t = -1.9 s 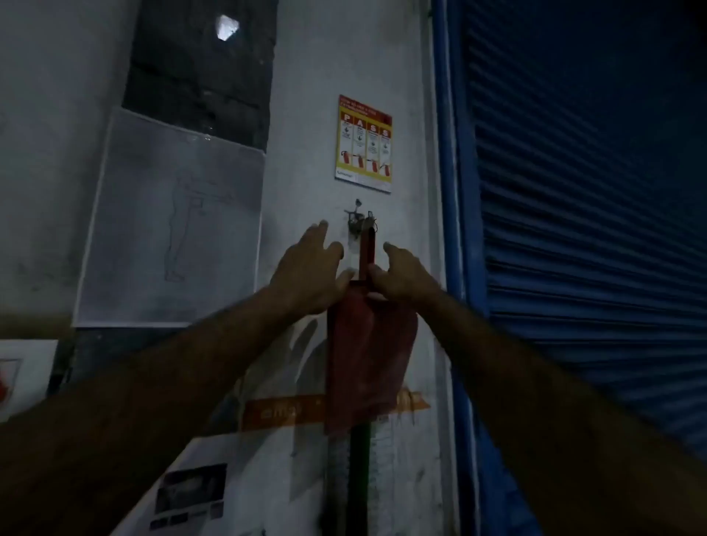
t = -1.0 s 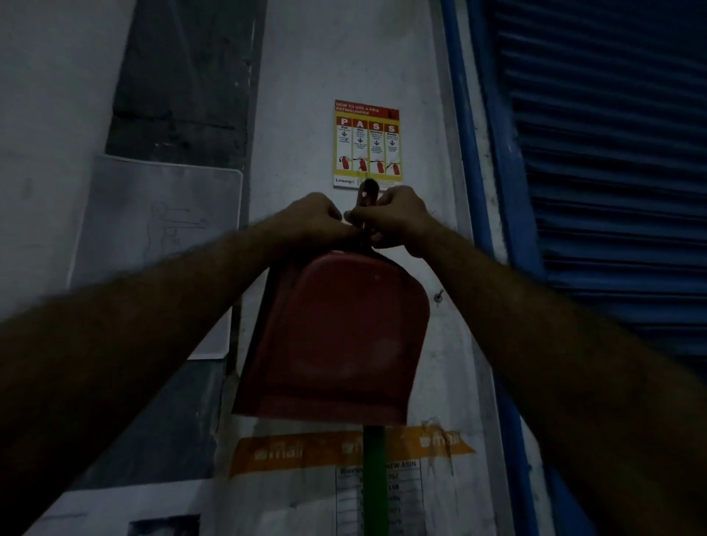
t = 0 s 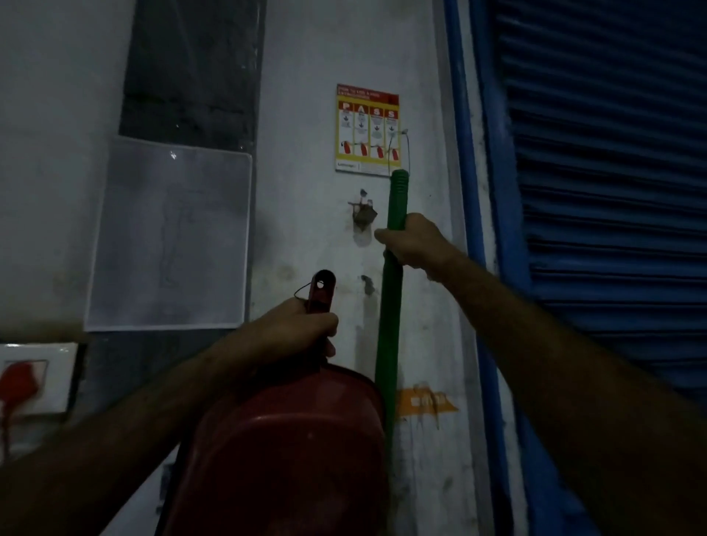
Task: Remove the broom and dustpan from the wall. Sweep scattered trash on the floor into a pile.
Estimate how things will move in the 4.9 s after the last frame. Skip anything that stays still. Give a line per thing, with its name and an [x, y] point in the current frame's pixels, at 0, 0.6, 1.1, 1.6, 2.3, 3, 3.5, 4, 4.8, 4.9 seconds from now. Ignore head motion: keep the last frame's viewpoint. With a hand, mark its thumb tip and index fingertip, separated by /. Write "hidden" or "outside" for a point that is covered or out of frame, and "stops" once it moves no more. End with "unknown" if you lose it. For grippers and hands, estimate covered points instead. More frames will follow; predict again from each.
red plastic dustpan: [289, 448] outside hidden hidden hidden hidden hidden hidden hidden hidden
grass broom with green handle: [389, 343] outside hidden hidden hidden hidden hidden hidden hidden hidden
left hand: [334, 328]/[332, 338] outside unknown
right hand: [377, 233]/[387, 235] outside unknown

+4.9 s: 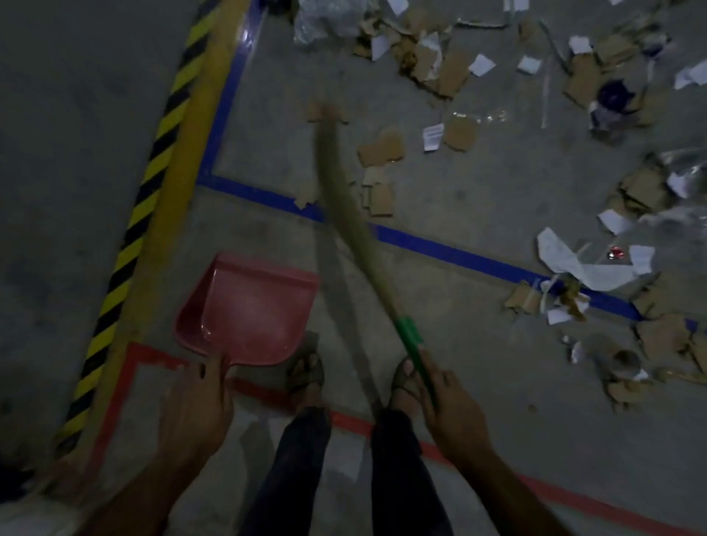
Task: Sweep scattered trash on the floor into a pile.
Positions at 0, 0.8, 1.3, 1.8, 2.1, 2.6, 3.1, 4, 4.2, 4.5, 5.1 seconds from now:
red plastic dustpan: [250, 311] [202, 328] [193, 257] [134, 190] [205, 142] [326, 62] [368, 31] outside outside outside outside
grass broom with green handle: [398, 315] [341, 291] [484, 255] [298, 247] [373, 194] [568, 156] [593, 199] [329, 33] [400, 73] [518, 60] [368, 43]
cardboard, paper and plastic scraps: [541, 144] [541, 144] [525, 126] [532, 84] [532, 84] [627, 19] [658, 46] outside outside outside outside
left hand: [228, 369]/[224, 356] [184, 398]/[184, 373] [170, 333]/[175, 301] [108, 259]/[117, 249] [178, 199]/[181, 187] [287, 126]/[294, 107] [319, 87]/[330, 66] [170, 43]/[177, 22] [194, 13]/outside outside outside
right hand: [417, 389]/[420, 346] [364, 327]/[363, 301] [475, 298]/[505, 285] [319, 294]/[324, 268] [374, 231]/[384, 212] [555, 187]/[573, 167] [586, 229]/[600, 219] [334, 67]/[340, 37] [385, 96]/[410, 81] [497, 75]/[530, 67] [373, 68]/[385, 59]

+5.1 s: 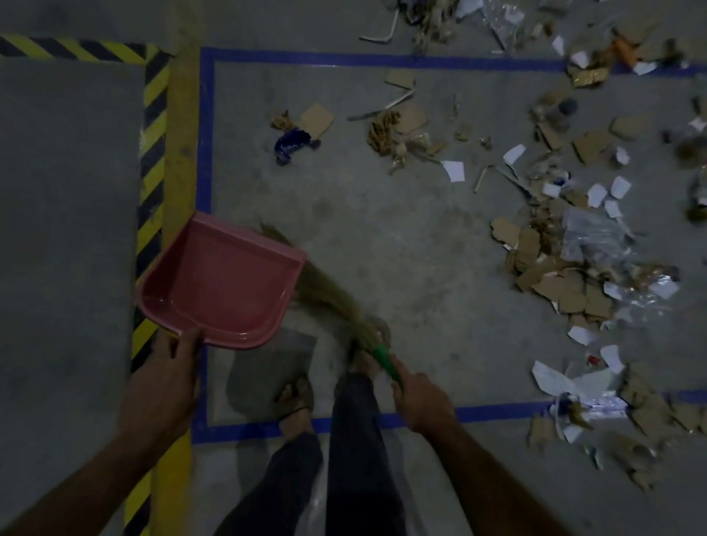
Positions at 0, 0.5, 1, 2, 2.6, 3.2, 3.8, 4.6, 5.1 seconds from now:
red plastic dustpan: [223, 282] [285, 211] [187, 169] [226, 39] [260, 35] outside outside outside outside
grass broom with green handle: [373, 345] [535, 274] [301, 181] [408, 147] [375, 118] [527, 109] [437, 76] outside outside
cardboard, paper and plastic scraps: [574, 243] [580, 202] [563, 195] [563, 195] [563, 195] [600, 160] [575, 210] [575, 210] outside
left hand: [201, 360]/[202, 334] [260, 281]/[265, 255] [167, 239]/[170, 217] [182, 92]/[190, 77] [222, 82]/[234, 58] outside outside outside outside
right hand: [394, 382]/[394, 354] [530, 319]/[546, 293] [320, 216]/[312, 183] [399, 186]/[422, 164] [372, 141]/[386, 132] [506, 130]/[529, 125] [429, 89]/[442, 95] outside outside

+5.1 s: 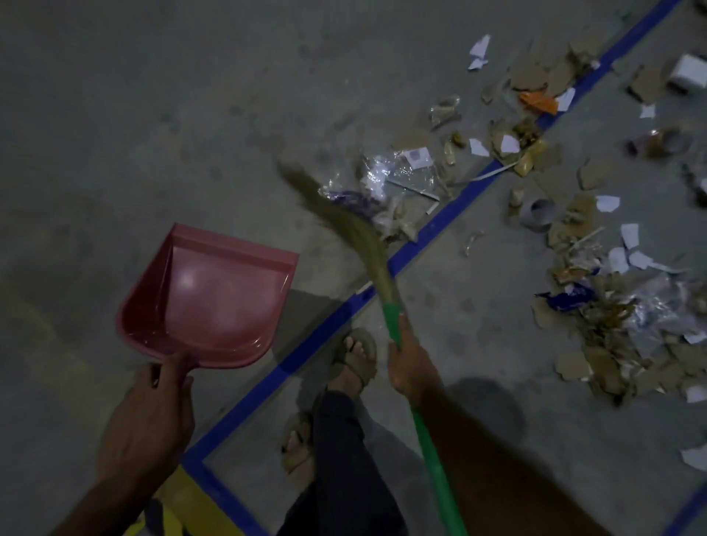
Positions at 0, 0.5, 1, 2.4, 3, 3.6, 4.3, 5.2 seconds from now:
red plastic dustpan: [210, 297] [279, 194] [279, 169] [263, 34] [393, 6] outside outside outside
grass broom with green handle: [390, 309] [542, 282] [417, 319] [406, 146] [498, 197] [591, 226] [466, 136] [589, 57]
cardboard, paper and plastic scraps: [591, 260] [661, 228] [643, 231] [622, 114] [706, 137] [695, 134] [706, 47] outside
left hand: [188, 385]/[191, 361] [243, 270]/[250, 249] [228, 231]/[239, 210] [213, 83]/[224, 66] [336, 34]/[347, 27] [354, 5]/[368, 4] outside outside
right hand: [389, 340]/[405, 314] [534, 314]/[551, 296] [418, 366]/[438, 340] [389, 165]/[409, 148] [490, 239]/[501, 226] [578, 225]/[601, 234] [448, 157]/[467, 163] [550, 89]/[586, 71]

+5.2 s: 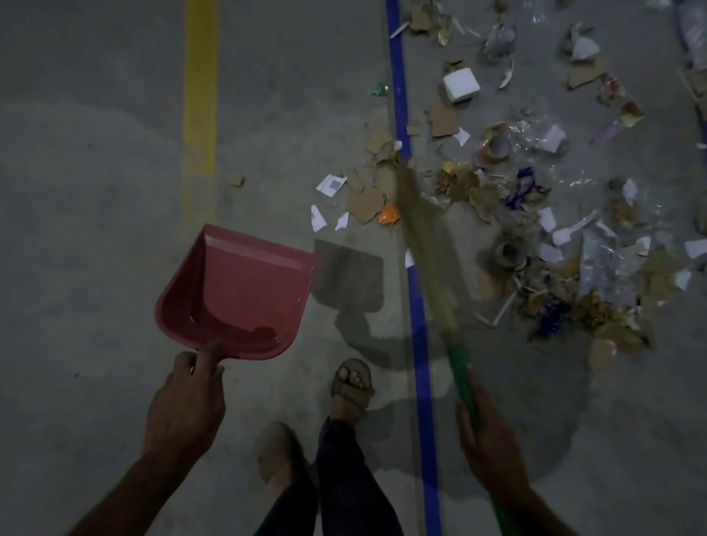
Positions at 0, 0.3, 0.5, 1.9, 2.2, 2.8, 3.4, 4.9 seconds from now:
red plastic dustpan: [237, 293] [217, 297] [215, 292] [133, 235] [74, 216] [167, 111] [209, 19] outside
grass broom with green handle: [453, 337] [315, 320] [338, 288] [354, 278] [216, 244] [414, 206] [367, 204] [454, 106]
cardboard, paper and plastic scraps: [541, 221] [537, 211] [537, 211] [537, 211] [537, 211] [491, 131] [510, 109] [541, 21]
left hand: [217, 374]/[220, 352] [199, 372]/[203, 352] [198, 361]/[203, 341] [107, 309]/[111, 292] [46, 291]/[49, 267] [136, 165]/[142, 149] [168, 58]/[178, 46] outside
right hand: [459, 402]/[467, 366] [333, 359]/[328, 330] [344, 317]/[349, 292] [360, 354]/[367, 310] [239, 278]/[235, 251] [398, 217]/[425, 215] [355, 217]/[375, 219] [439, 106]/[459, 117]

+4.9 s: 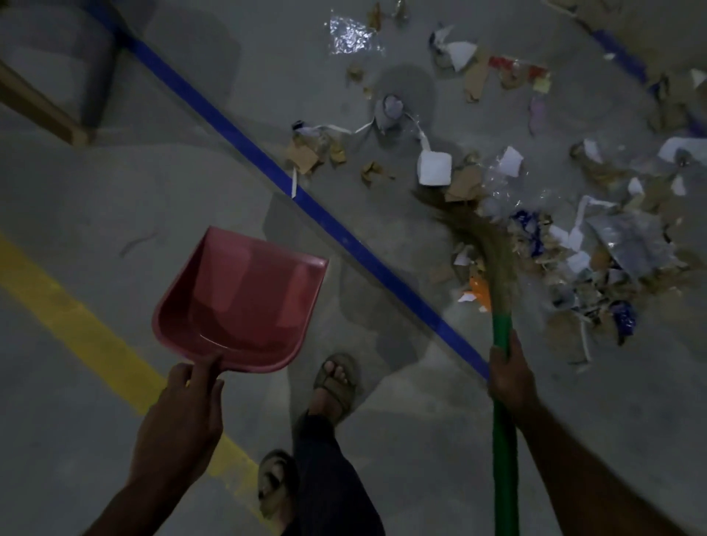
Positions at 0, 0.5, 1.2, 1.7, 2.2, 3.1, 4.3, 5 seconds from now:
red plastic dustpan: [242, 301] [192, 226] [134, 169] [192, 106] [179, 69] [320, 22] outside outside
grass broom with green handle: [502, 326] [462, 326] [329, 228] [470, 224] [285, 186] [469, 194] [304, 18] [502, 62]
cardboard, paper and plastic scraps: [547, 221] [551, 195] [481, 170] [516, 141] [554, 225] [554, 225] [554, 225] [575, 14]
left hand: [222, 385]/[221, 361] [167, 316]/[170, 289] [94, 238]/[102, 211] [144, 169]/[154, 149] [132, 135]/[141, 110] [268, 66]/[282, 49] outside outside
right hand: [496, 348]/[512, 330] [450, 388]/[478, 353] [319, 250]/[333, 249] [446, 246]/[480, 232] [290, 233]/[297, 202] [439, 238]/[464, 225] [310, 46]/[306, 19] [474, 70]/[498, 76]

